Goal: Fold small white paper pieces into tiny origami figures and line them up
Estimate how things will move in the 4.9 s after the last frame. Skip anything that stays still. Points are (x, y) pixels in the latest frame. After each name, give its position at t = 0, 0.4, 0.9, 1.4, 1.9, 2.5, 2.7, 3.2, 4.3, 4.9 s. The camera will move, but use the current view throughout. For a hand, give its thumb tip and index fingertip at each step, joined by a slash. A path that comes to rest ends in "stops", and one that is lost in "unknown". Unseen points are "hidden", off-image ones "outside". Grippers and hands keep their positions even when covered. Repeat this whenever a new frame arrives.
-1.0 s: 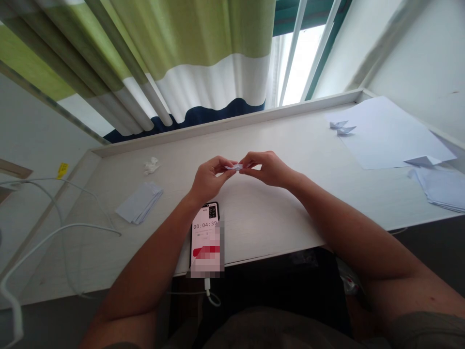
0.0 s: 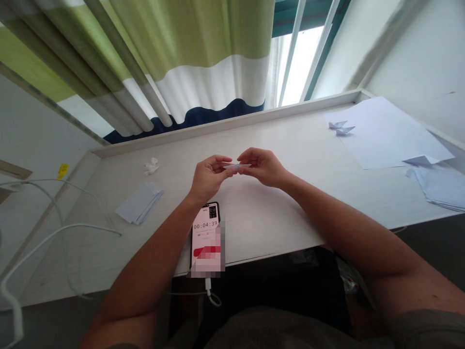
left hand: (241, 171)/(234, 162) (242, 174)/(239, 172) (243, 174)/(240, 174) (243, 170)/(233, 163) (244, 171)/(240, 176) (243, 169)/(241, 174) (244, 172)/(240, 179) (244, 175)/(239, 182) (243, 172)/(242, 169) (243, 174)/(242, 172)

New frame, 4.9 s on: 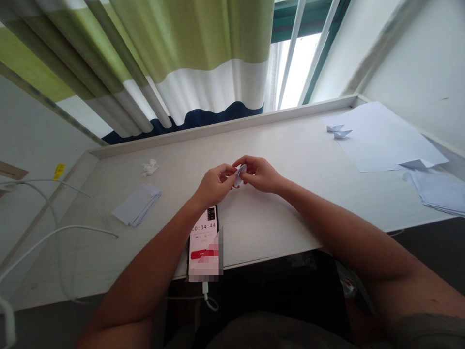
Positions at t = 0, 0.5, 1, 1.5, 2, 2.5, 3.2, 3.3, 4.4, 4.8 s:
small white origami figure: (239, 174) (238, 174) (237, 176) (236, 179) (234, 177) (234, 169) (277, 148) (292, 147) (350, 140) (350, 140)
left hand: (242, 175)/(241, 174) (242, 174)/(239, 177) (239, 176)/(234, 178) (238, 179)/(231, 177) (234, 177)/(230, 174) (231, 165)/(232, 167) (276, 154)/(272, 155) (290, 154)/(287, 155) (285, 136)/(288, 136) (137, 217)/(140, 206)
right hand: (239, 177)/(233, 170) (239, 175)/(233, 175) (238, 176)/(232, 176) (234, 176)/(232, 176) (233, 173)/(231, 172) (235, 163)/(236, 168) (279, 143)/(282, 146) (295, 142)/(299, 144) (299, 135)/(307, 140) (160, 203)/(152, 204)

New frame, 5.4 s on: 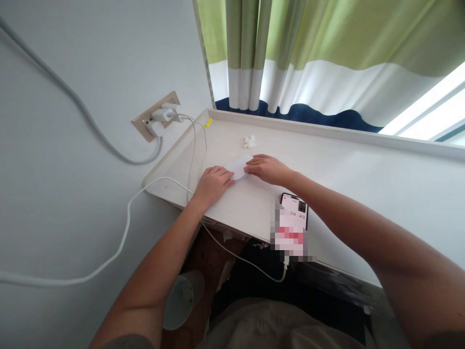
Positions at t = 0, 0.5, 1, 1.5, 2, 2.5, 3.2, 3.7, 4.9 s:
small white paper sheet: (239, 167) (294, 157) (353, 168) (357, 178) (355, 178) (360, 185) (358, 178) (356, 179) (358, 175)
left hand: (234, 182)/(236, 179) (299, 160)/(289, 158) (360, 169)/(340, 172) (350, 171)/(347, 171) (356, 178)/(340, 171) (361, 182)/(347, 177) (358, 176)/(339, 180) (357, 183)/(345, 179) (365, 174)/(343, 178)
right hand: (249, 172)/(244, 176) (307, 156)/(305, 159) (360, 171)/(355, 168) (376, 169)/(365, 174) (358, 180)/(360, 170) (365, 179)/(353, 181) (375, 172)/(351, 182) (372, 174)/(348, 181) (374, 172)/(343, 185)

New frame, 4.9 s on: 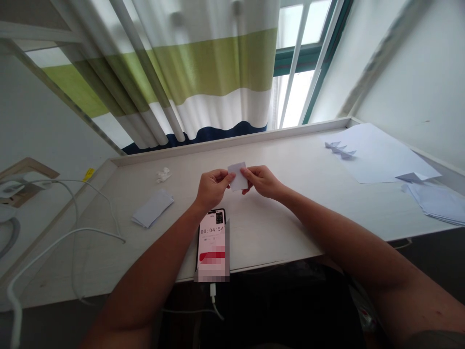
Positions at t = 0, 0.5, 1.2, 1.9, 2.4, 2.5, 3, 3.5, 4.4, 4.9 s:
left hand: (239, 173)/(234, 180) (239, 173)/(234, 180) (239, 176)/(235, 174) (239, 175)/(236, 175) (242, 178)/(237, 182) (241, 177)/(236, 177) (238, 176)/(235, 178) (237, 177)/(237, 178) (243, 179)/(240, 183) (245, 182)/(239, 185)
right hand: (239, 170)/(240, 186) (237, 171)/(245, 189) (241, 174)/(237, 172) (239, 178)/(235, 175) (238, 178)/(238, 180) (238, 177)/(237, 179) (238, 176)/(235, 179) (237, 173)/(241, 182) stops

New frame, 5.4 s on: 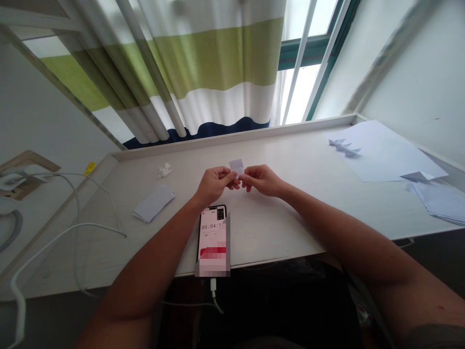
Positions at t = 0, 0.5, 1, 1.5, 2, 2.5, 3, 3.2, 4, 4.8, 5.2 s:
small white paper sheet: (237, 169) (238, 169) (239, 169) (240, 174) (240, 178) (237, 169) (234, 173) (233, 173) (242, 178) (240, 176) (239, 175)
left hand: (242, 172)/(236, 179) (244, 174)/(236, 181) (246, 176)/(238, 182) (246, 180)/(237, 188) (245, 174)/(238, 185) (243, 173)/(240, 176) (237, 168)/(233, 171) (238, 169)/(231, 171) (251, 188)/(245, 182) (245, 174)/(241, 179) (245, 177)/(241, 177)
right hand: (236, 178)/(242, 186) (236, 177)/(243, 187) (239, 172)/(247, 187) (239, 169)/(247, 185) (236, 171)/(245, 182) (238, 172)/(239, 171) (237, 180)/(233, 168) (239, 178)/(235, 173) (238, 172)/(244, 176) stops

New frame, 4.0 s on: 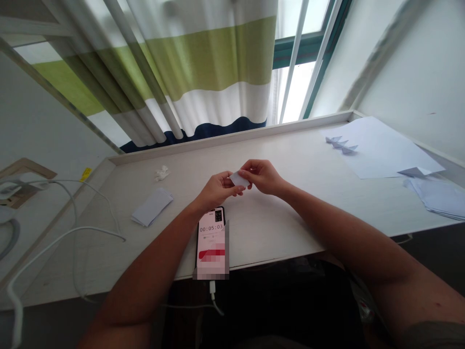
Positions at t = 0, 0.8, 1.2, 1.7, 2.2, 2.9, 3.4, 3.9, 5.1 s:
small white paper sheet: (239, 179) (236, 177) (235, 176) (232, 176) (229, 175) (237, 180) (238, 181) (241, 180) (239, 174)
left hand: (248, 189)/(243, 183) (241, 175)/(238, 180) (242, 178)/(238, 178) (236, 173)/(235, 176) (233, 172)/(227, 173) (243, 186)/(236, 180) (244, 186)/(236, 180) (245, 184)/(239, 180) (240, 173)/(240, 179)

